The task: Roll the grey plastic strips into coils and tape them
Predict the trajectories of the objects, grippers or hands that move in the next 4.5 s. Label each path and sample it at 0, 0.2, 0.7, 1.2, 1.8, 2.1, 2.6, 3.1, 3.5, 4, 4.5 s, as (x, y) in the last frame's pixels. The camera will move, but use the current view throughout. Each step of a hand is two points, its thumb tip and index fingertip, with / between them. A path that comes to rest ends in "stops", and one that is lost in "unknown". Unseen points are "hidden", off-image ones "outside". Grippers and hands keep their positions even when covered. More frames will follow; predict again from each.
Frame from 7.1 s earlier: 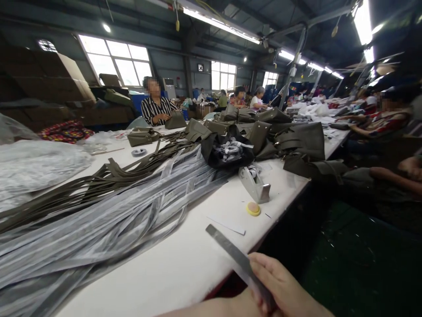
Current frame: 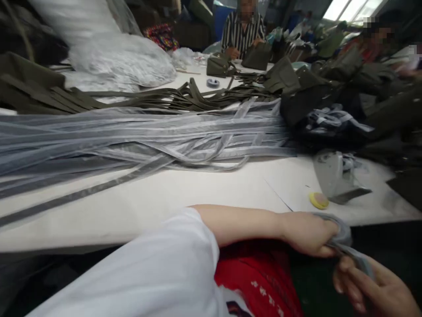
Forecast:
grey plastic strip: (340, 236) (328, 228) (315, 234) (324, 216) (316, 219) (314, 225) (314, 225) (261, 185) (252, 182) (253, 182) (261, 199)
white paper strip: (280, 197) (280, 197) (280, 197) (280, 197) (280, 197) (280, 197) (280, 197) (280, 197) (276, 188) (279, 181) (291, 178)
left hand: (339, 255)/(332, 242) (330, 244)/(317, 230) (331, 247)/(300, 232) (328, 191)/(342, 217) (344, 204)/(335, 207) (339, 214)/(323, 214) (343, 215)/(332, 222) (273, 167)/(269, 174) (259, 165)/(257, 171) (261, 167)/(258, 173) (276, 185)/(274, 193)

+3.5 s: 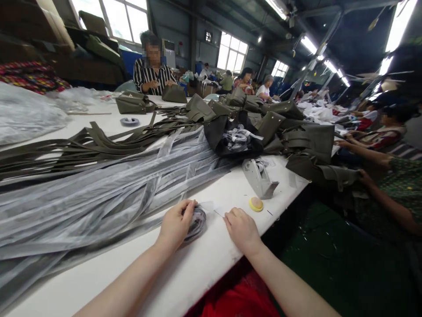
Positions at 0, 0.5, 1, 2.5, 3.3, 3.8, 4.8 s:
grey plastic strip: (194, 224) (195, 223) (206, 242) (207, 242) (206, 241) (207, 242) (206, 248)
white paper strip: (221, 215) (221, 207) (220, 209) (214, 222) (215, 221) (215, 222) (221, 227)
left hand: (195, 202)/(198, 207) (197, 204)/(198, 209) (214, 219)/(217, 226) (211, 220)/(218, 231) (212, 219)/(217, 231) (212, 219)/(212, 235) (212, 222)/(214, 234)
right hand: (227, 218)/(226, 220) (229, 214)/(228, 218) (236, 218)/(230, 215) (233, 233)/(225, 227) (231, 234)/(223, 228) (231, 234)/(224, 228) (236, 205)/(228, 212)

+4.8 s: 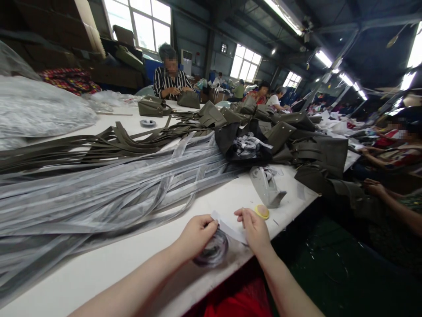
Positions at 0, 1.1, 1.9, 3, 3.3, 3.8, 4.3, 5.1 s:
grey plastic strip: (212, 247) (202, 224) (208, 229) (208, 231) (213, 240) (228, 256) (225, 255) (224, 266)
white paper strip: (228, 228) (213, 200) (242, 204) (217, 245) (219, 243) (233, 233) (230, 223) (234, 243)
white paper strip: (237, 236) (253, 283) (244, 217) stops
left hand: (219, 223)/(221, 235) (199, 202)/(200, 212) (208, 205)/(211, 210) (210, 206)/(213, 211) (220, 214)/(222, 221) (239, 247)/(241, 248) (231, 234)/(232, 248) (235, 252)/(231, 239)
right hand: (243, 210)/(234, 216) (231, 228)/(233, 227) (245, 207)/(237, 211) (220, 252)/(210, 241) (225, 236)/(215, 234) (238, 217)/(231, 226) (233, 230)/(231, 237) (233, 245)/(237, 249)

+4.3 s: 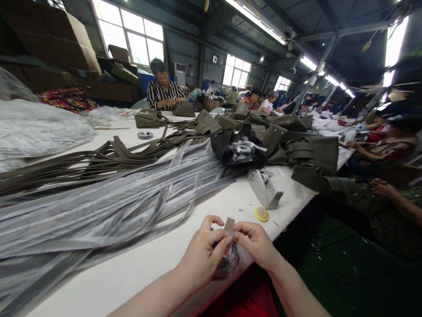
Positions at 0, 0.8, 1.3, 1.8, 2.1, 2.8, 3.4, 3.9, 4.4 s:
grey plastic strip: (226, 259) (226, 271) (218, 256) (223, 245) (221, 245) (220, 230) (216, 226) (219, 231) (272, 169)
white paper strip: (229, 227) (234, 246) (229, 248) (227, 239) (225, 238) (225, 231) (220, 227) (219, 228) (279, 165)
piece of clear tape: hidden hidden hidden hidden (278, 185) (257, 212) (225, 234) hidden hidden
left hand: (230, 238)/(232, 252) (235, 256)/(231, 243) (231, 252)/(236, 245) (231, 234)/(231, 233) (229, 232)/(230, 230) (228, 231)/(226, 223) (222, 226)/(221, 217) (224, 232)/(225, 222) (222, 237)/(224, 217)
right hand: (233, 233)/(231, 241) (234, 249)/(237, 252) (238, 260)/(223, 245) (281, 183)/(277, 189) (281, 186)/(278, 191) (261, 217)/(259, 220) (225, 233)/(225, 241) (217, 232)/(218, 244) (251, 179)/(257, 169)

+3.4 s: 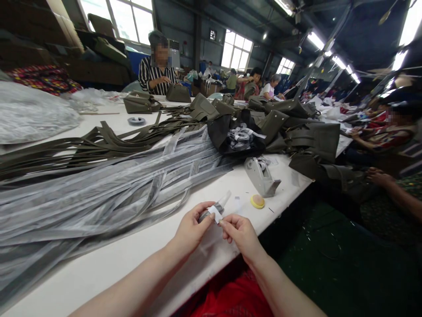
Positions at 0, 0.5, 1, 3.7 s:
grey plastic strip: (211, 214) (213, 218) (271, 155) hidden
white paper strip: (215, 214) (214, 216) (278, 151) hidden
left hand: (216, 214)/(216, 205) (218, 220)/(219, 209) (217, 224)/(219, 205) (253, 250)/(254, 268)
right hand: (219, 220)/(219, 227) (212, 219)/(213, 231) (248, 166)/(254, 156) unknown

